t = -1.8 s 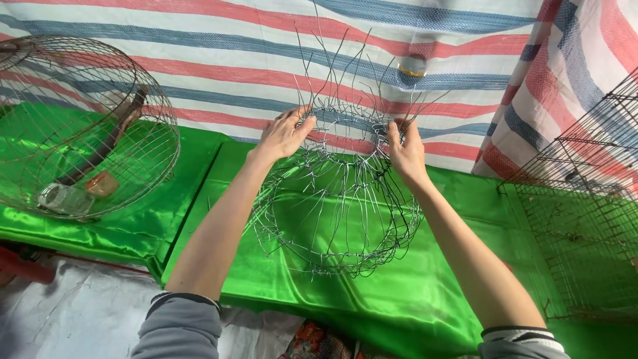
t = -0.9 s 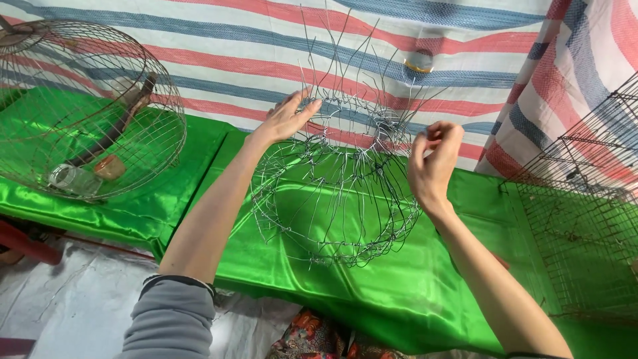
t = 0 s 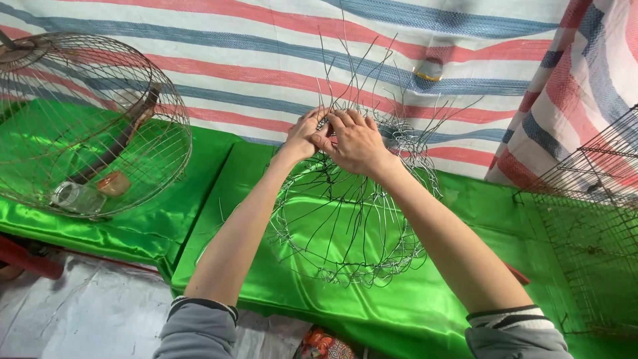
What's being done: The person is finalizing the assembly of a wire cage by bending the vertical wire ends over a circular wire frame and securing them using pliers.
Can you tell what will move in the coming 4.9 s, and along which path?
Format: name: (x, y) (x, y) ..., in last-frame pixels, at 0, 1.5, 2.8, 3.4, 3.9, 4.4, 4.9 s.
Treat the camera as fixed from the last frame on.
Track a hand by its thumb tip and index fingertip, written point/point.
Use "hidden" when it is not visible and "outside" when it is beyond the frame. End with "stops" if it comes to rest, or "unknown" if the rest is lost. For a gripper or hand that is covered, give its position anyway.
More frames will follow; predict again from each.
left hand: (329, 124)/(327, 111) (339, 114)/(320, 103) (304, 117)/(299, 102) (293, 149)/(296, 134) (232, 157)/(240, 153) (262, 166)/(268, 167) (274, 165)/(279, 166)
right hand: (314, 137)/(328, 117) (348, 132)/(342, 111) (447, 180)/(441, 176) (362, 165)/(371, 169) (470, 153)/(459, 152) (450, 177)/(441, 181) (456, 168)/(455, 171)

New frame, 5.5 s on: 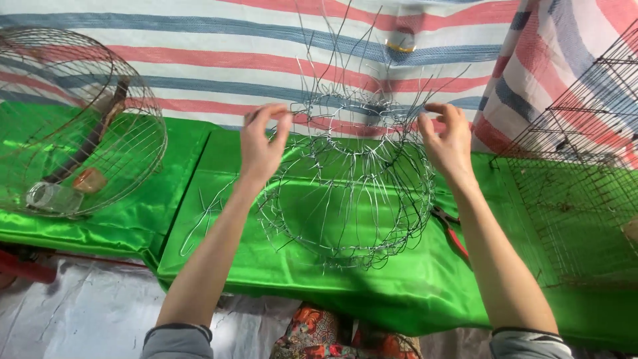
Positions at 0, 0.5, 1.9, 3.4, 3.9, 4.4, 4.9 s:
left hand: (290, 116)/(289, 108) (316, 109)/(298, 92) (313, 113)/(309, 111) (357, 107)/(370, 99) (373, 84)/(377, 83) (375, 79)/(367, 83) (362, 91)/(362, 94)
right hand: (421, 117)/(427, 107) (425, 115)/(432, 100) (396, 112)/(396, 93) (405, 135)/(396, 119) (399, 138)/(396, 122) stops

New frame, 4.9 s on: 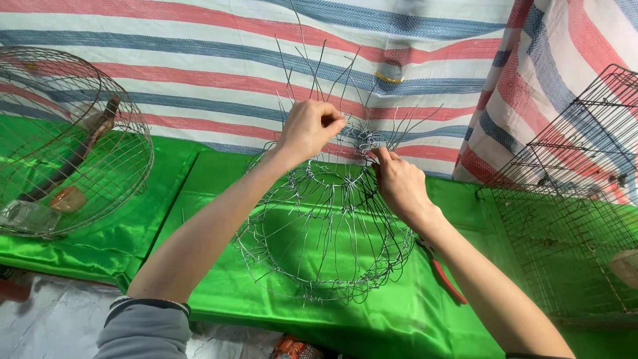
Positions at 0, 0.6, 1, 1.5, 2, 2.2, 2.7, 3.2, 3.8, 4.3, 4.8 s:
left hand: (343, 123)/(342, 125) (330, 158)/(330, 162) (324, 155)/(323, 155) (324, 155)/(323, 156) (326, 149)/(325, 155) (323, 156)/(328, 150) (330, 142)/(350, 114) (330, 133)/(345, 124) (329, 138)/(336, 138) (331, 132)/(343, 137) (332, 135)/(337, 139)
right hand: (377, 165)/(376, 155) (383, 167)/(376, 157) (364, 147)/(362, 143) (361, 146)/(365, 149) (362, 144)/(365, 150) (364, 146)/(365, 151) (360, 142)/(362, 148) (357, 137)/(361, 146) (350, 146)/(359, 144) (358, 144)/(363, 140) (356, 142)/(360, 139)

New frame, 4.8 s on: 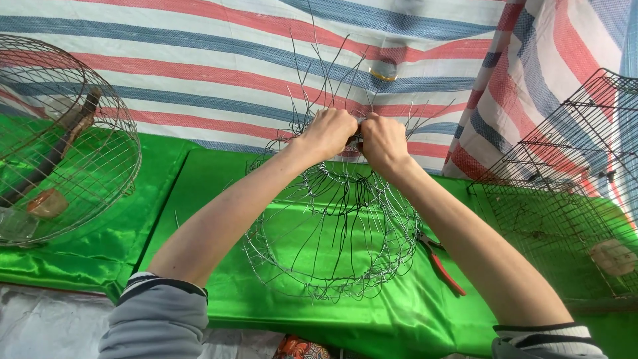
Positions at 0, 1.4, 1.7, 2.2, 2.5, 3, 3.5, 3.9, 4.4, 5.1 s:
unfinished silver wire cage: (334, 199) (335, 200) (336, 201) (340, 208) (345, 205) (351, 208) (348, 208) (342, 208) (342, 204) (335, 205)
left hand: (339, 133)/(343, 138) (339, 134)/(346, 139) (340, 133)/(350, 135) (351, 139)/(363, 138) (307, 126)/(310, 124) (324, 145)/(336, 145) (313, 157)/(320, 144) (295, 158)/(307, 148) (295, 151)/(293, 135) (297, 137)/(296, 131)
right hand: (364, 141)/(368, 137) (370, 137)/(372, 144) (369, 136)/(372, 144) (418, 120)/(407, 122) (422, 141)/(417, 146) (422, 164)/(418, 162) (416, 161)/(407, 156) (425, 149)/(411, 144) (411, 161)/(407, 144) (334, 169)/(332, 145)

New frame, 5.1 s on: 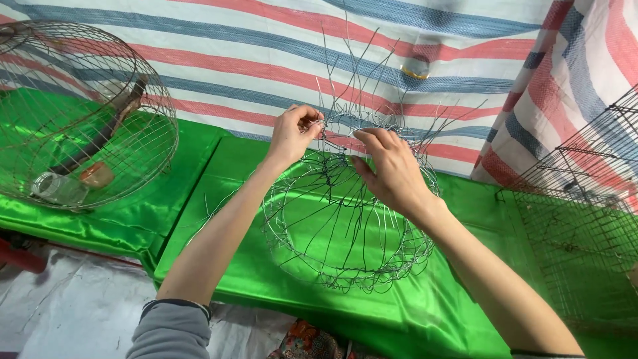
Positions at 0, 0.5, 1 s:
left hand: (321, 127)/(321, 120) (316, 125)/(321, 127) (313, 139)/(321, 124)
right hand: (355, 158)/(354, 134) (320, 166)/(323, 136) (322, 166)/(334, 130)

